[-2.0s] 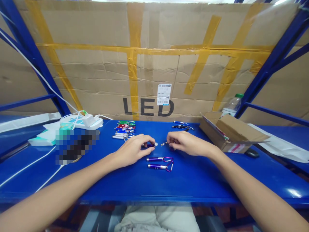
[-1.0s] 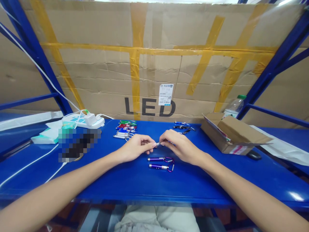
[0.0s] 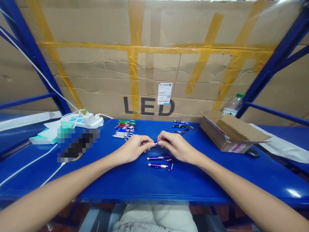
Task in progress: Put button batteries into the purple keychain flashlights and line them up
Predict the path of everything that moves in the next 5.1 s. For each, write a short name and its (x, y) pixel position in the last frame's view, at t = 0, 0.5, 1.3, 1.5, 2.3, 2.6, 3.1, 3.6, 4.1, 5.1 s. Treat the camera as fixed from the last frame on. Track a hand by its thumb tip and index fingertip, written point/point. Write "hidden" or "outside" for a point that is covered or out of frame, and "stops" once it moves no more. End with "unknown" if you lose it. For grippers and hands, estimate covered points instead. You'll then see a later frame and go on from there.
purple carabiner clip: hidden hidden (173, 148) (172, 146) (162, 141) (161, 140) (159, 139) (160, 140) (161, 138) (164, 144)
left hand: (156, 144)/(154, 147) (156, 145)/(153, 147) (154, 141)/(156, 142) (155, 141)/(156, 143) (154, 144)/(156, 143) (156, 142)/(158, 143) (156, 141)/(157, 141) (157, 143)/(158, 143) (157, 145)/(160, 145) (153, 143)/(153, 141)
right hand: (159, 141)/(160, 145) (159, 142)/(160, 146) (175, 152)/(178, 149) (172, 149)/(177, 149) (163, 140)/(160, 142) (160, 141)/(160, 140) (159, 145)/(157, 146) (159, 145)/(163, 150) (161, 141)/(168, 147) (165, 142)/(170, 149)

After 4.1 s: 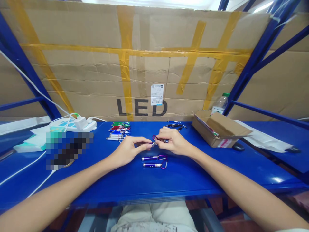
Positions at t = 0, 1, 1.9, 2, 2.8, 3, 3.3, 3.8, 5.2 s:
purple keychain flashlight: (147, 144) (146, 143) (150, 153) stops
flashlight end cap with ring: hidden (154, 143) (157, 153) stops
purple carabiner clip: (155, 139) (159, 144) (163, 155) stops
silver button battery: hidden hidden (157, 144) (156, 144) (152, 144) (152, 144) (149, 141) (150, 143) hidden
left hand: (151, 145)/(154, 145) (148, 144)/(148, 142) (146, 144)/(148, 143) (146, 144)/(148, 142) (150, 147)/(151, 146) (149, 146)/(151, 144) stops
right hand: (155, 141)/(162, 146) (159, 141)/(164, 148) (157, 144)/(158, 146) (157, 143)/(158, 146) (150, 144)/(154, 144) (149, 147)/(155, 145) (159, 137)/(157, 137) (158, 143)/(160, 145) (161, 141)/(161, 145)

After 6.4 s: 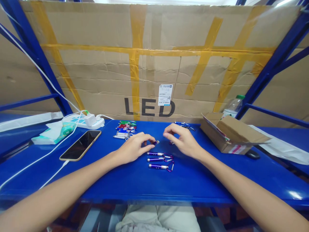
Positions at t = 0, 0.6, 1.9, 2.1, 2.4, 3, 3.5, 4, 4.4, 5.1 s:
flashlight end cap with ring: hidden (170, 141) (161, 139) (160, 141) (160, 141) (159, 143) (159, 141) (160, 144) (158, 141) (155, 136)
left hand: (154, 146)/(156, 143) (152, 142)/(158, 135) (154, 142)/(157, 140) (154, 142)/(157, 141) (156, 143)/(157, 143) (153, 143)/(152, 142) (153, 142)/(154, 139) (154, 145)/(154, 145) (153, 143)/(154, 141) (152, 139)/(152, 138)
right hand: (165, 133)/(166, 137) (172, 140)/(172, 143) (164, 140)/(164, 142) (164, 142)/(162, 142) (164, 142)/(160, 143) (158, 142)/(160, 145) (158, 139)/(161, 142) (158, 145)/(161, 148) (158, 142)/(159, 147) (173, 142)/(174, 141)

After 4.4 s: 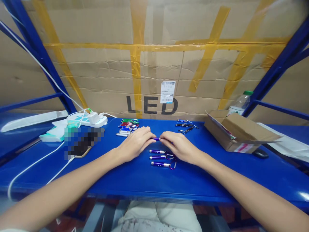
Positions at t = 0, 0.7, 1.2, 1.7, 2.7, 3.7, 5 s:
purple carabiner clip: hidden (174, 141) (171, 140) (165, 138) (165, 136) (162, 140) (161, 140)
left hand: (155, 140)/(155, 139) (153, 136)/(154, 136) (154, 137)/(155, 138) (155, 140)/(155, 139) (155, 141)/(155, 139) (157, 145)/(159, 143) (159, 142)/(159, 145)
right hand: (160, 140)/(161, 144) (175, 140)/(177, 138) (173, 139)/(175, 142) (169, 136)/(162, 137) (166, 133)/(167, 138) (162, 144)/(158, 136) (163, 142)/(158, 139)

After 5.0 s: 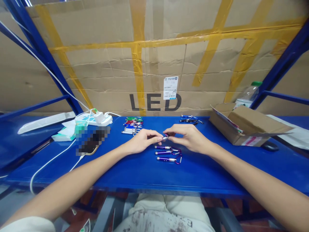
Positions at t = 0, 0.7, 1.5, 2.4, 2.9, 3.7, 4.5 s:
purple keychain flashlight: (158, 138) (159, 135) (157, 136) (162, 143) (161, 142) stops
purple keychain flashlight: (163, 153) (163, 153) (163, 153) (163, 149) (162, 148) stops
purple keychain flashlight: (166, 159) (166, 159) (166, 159) (165, 151) (165, 151) stops
flashlight end cap with ring: (164, 139) (164, 136) (163, 135) (169, 144) stops
purple carabiner clip: (166, 136) (166, 135) (167, 134) (174, 145) stops
left hand: (164, 138)/(164, 141) (162, 137)/(163, 139) (160, 136)/(161, 133) (166, 153)/(165, 144) (163, 151)/(164, 142) stops
right hand: (169, 138)/(163, 135) (169, 136)/(163, 133) (171, 134)/(165, 133) (174, 135)/(175, 136) (175, 130)/(173, 126) (188, 119)/(184, 113) (180, 122)/(175, 116)

